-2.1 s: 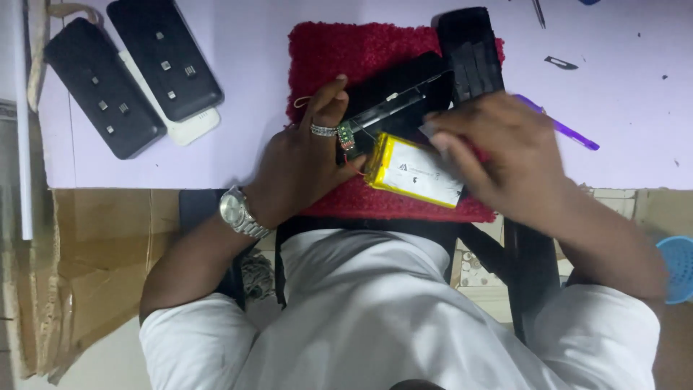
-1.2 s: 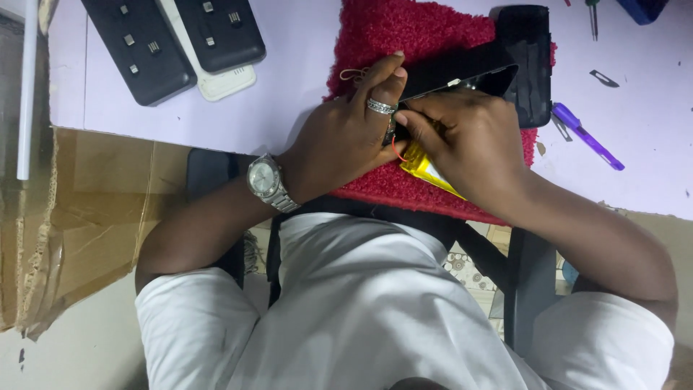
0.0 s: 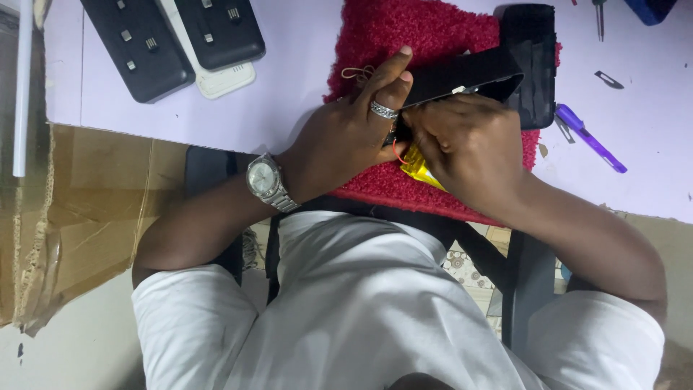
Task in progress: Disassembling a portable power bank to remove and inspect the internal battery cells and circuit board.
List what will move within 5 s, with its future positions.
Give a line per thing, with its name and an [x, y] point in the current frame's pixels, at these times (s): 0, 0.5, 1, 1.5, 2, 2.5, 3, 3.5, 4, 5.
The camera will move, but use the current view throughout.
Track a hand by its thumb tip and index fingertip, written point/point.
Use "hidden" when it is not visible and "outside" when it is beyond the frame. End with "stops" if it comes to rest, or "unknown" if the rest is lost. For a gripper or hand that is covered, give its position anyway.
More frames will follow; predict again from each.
black power bank shell with green circuit board: [455, 80] [454, 82] [455, 82] [456, 79] [452, 83] [449, 82] [452, 83] [451, 82] [440, 82] [430, 70]
silver and yellow battery pack: [422, 168] [422, 168] [422, 168] [422, 168] [422, 168] [422, 168] [422, 168] [422, 168] [422, 168] [446, 168]
left hand: [401, 146]/[406, 79] [401, 146]/[405, 82] [397, 147]/[405, 82] [400, 142]/[407, 81] [408, 151]/[403, 84] [402, 146]/[400, 85] [408, 150]/[400, 87] [403, 147]/[399, 84] [402, 151]/[387, 75] [401, 127]/[386, 53]
right hand: [417, 117]/[416, 130] [415, 118]/[418, 134] [418, 121]/[409, 126] [418, 120]/[412, 127] [419, 127]/[416, 131] [406, 126]/[422, 130] [414, 123]/[418, 135] [420, 125]/[416, 132] [417, 130]/[415, 124] [433, 216]/[480, 133]

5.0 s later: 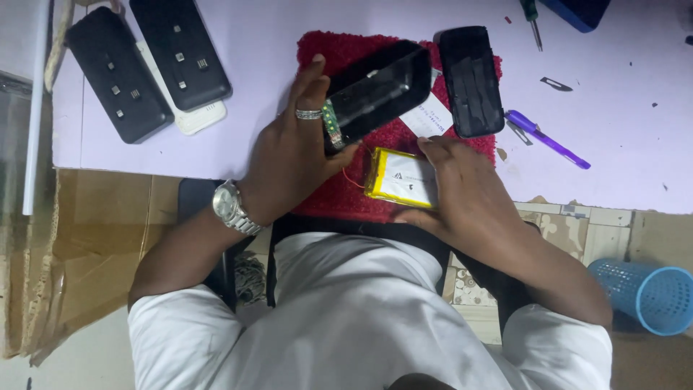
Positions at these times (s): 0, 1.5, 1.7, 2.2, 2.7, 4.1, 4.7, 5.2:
black power bank shell with green circuit board: [374, 93] [345, 68] stops
silver and yellow battery pack: [405, 179] [416, 124] [410, 128] [409, 152] stops
strip of yellow translucent tape: [375, 173] [420, 85] [412, 96] [412, 153] [413, 151] [419, 130] [427, 129] [425, 128]
left hand: [357, 145]/[326, 82] [429, 173]/[398, 77] [422, 178]/[396, 90] [400, 192]/[388, 114] [402, 191]/[391, 113] [427, 172]/[392, 110] [423, 184]/[407, 127] [423, 180]/[405, 125]
right hand: [392, 223]/[422, 143] [438, 140]/[430, 101] [429, 158]/[427, 106] [420, 187]/[427, 130] [420, 186]/[423, 126] [421, 158]/[430, 151] [428, 154]/[438, 145] [429, 150]/[436, 149]

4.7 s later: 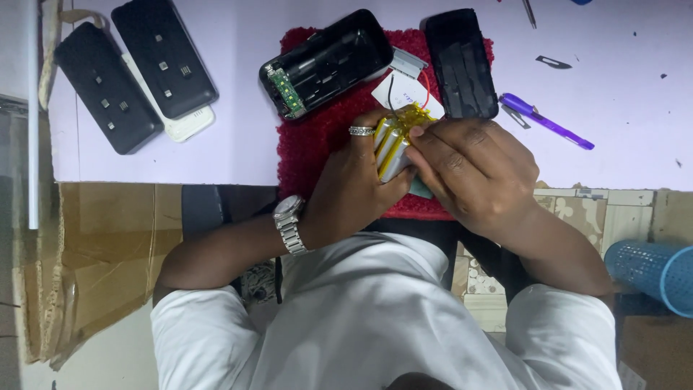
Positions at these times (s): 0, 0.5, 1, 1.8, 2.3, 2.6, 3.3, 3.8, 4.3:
silver and yellow battery pack: [396, 142] [394, 141] [393, 142] [399, 145] [397, 157] [396, 161] [376, 154] [376, 158] [381, 160]
strip of yellow translucent tape: [408, 120] [406, 119] [404, 122] [411, 130] [408, 143] [407, 147] [409, 160] [410, 164] [417, 168]
left hand: [411, 176]/[391, 119] [411, 172]/[389, 117] [416, 175]/[386, 119] [418, 183]/[387, 122] [413, 185]/[382, 130] [408, 184]/[382, 131] [383, 128]/[386, 149] [388, 134]/[379, 146] [392, 136]/[386, 153]
right hand: [406, 146]/[415, 137] [407, 142]/[415, 140] [410, 156]/[411, 141] [411, 151]/[423, 159] [423, 168]/[433, 169] [427, 166]/[438, 164] [460, 227]/[467, 185] [441, 170]/[428, 174] [429, 176]/[444, 175]

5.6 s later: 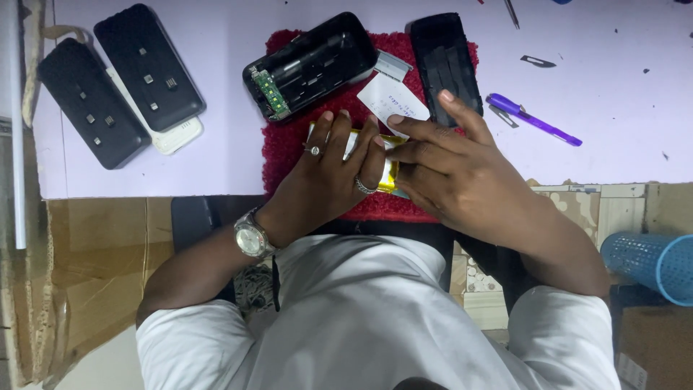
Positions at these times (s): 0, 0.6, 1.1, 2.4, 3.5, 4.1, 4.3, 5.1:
silver and yellow battery pack: [361, 158] [360, 159] [359, 159] [357, 161] [354, 163] [354, 165] [355, 167] [342, 151]
strip of yellow translucent tape: [393, 168] [395, 164] [397, 159] [400, 160] [397, 156] [399, 155] [397, 158] [385, 152]
left hand: [372, 152]/[378, 146] [371, 151]/[375, 147] [372, 151]/[374, 145] [374, 153]/[378, 154] [366, 154]/[373, 159] [367, 152]/[371, 160] [358, 148]/[358, 161] [330, 143]/[317, 131]
right hand: [388, 177]/[397, 176] [391, 172]/[401, 175] [409, 163]/[411, 160] [405, 174]/[422, 177] [388, 177]/[404, 159] [396, 167]/[409, 168] [398, 163]/[410, 165] [396, 160]/[417, 175]

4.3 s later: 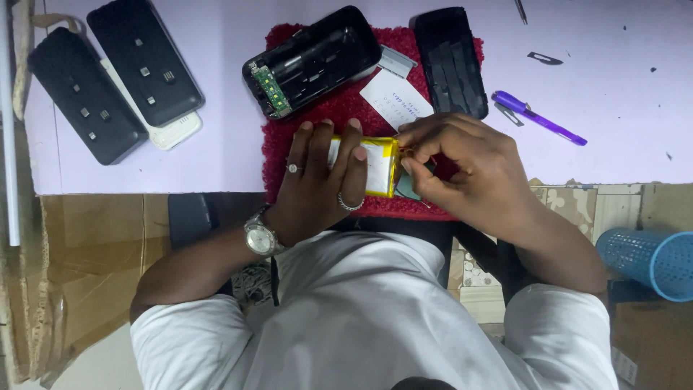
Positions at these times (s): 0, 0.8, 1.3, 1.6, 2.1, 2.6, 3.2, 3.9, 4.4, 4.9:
silver and yellow battery pack: [357, 165] [345, 148] [341, 145] [349, 144] [380, 170] [378, 173] [372, 170] [375, 169] [370, 157] [373, 190]
strip of yellow translucent tape: [402, 157] [389, 151] [393, 158] [386, 147] [391, 161] [387, 162] [392, 179] [368, 205] [337, 299] [468, 106]
left hand: [360, 145]/[361, 160] [331, 140]/[319, 128] [350, 160]/[312, 116] [374, 176]/[340, 111] [389, 211]/[379, 136] [383, 214]/[371, 139] [382, 209]/[372, 139] [387, 209]/[371, 132] [384, 194]/[365, 127] [389, 170]/[378, 178]
right hand: [402, 162]/[414, 164] [400, 159]/[422, 175] [408, 170]/[421, 175] [401, 175]/[414, 174] [404, 201]/[417, 110] [392, 204]/[447, 148] [399, 196]/[415, 185] [377, 218]/[385, 226] [376, 304]/[357, 293] [486, 132]/[526, 69]

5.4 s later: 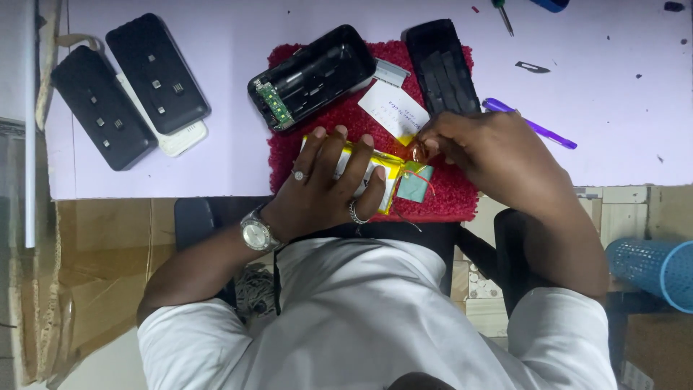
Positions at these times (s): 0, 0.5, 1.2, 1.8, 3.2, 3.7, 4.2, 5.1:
silver and yellow battery pack: [360, 171] [360, 171] [356, 170] [357, 175] [357, 165] [374, 187] stops
strip of yellow translucent tape: [415, 149] [407, 143] [402, 142] [404, 140] [470, 105] [450, 73] [582, 64] [579, 76]
small green insulating paper: [414, 183] [414, 183] [414, 183] [397, 186] [451, 130] [427, 116] [499, 114] [577, 112]
left hand: [374, 170]/[378, 175] [369, 161]/[375, 175] [369, 160]/[374, 168] [377, 174]/[380, 182] [359, 149]/[361, 154] [390, 180]/[400, 179] [386, 185]/[398, 176] [384, 183]/[396, 174]
right hand: [441, 143]/[423, 142] [402, 183]/[414, 175] [401, 169]/[401, 170] [400, 170]/[407, 172] [478, 117]/[493, 74] [462, 86]/[483, 46] [598, 73]/[593, 72] [596, 69]/[588, 68]

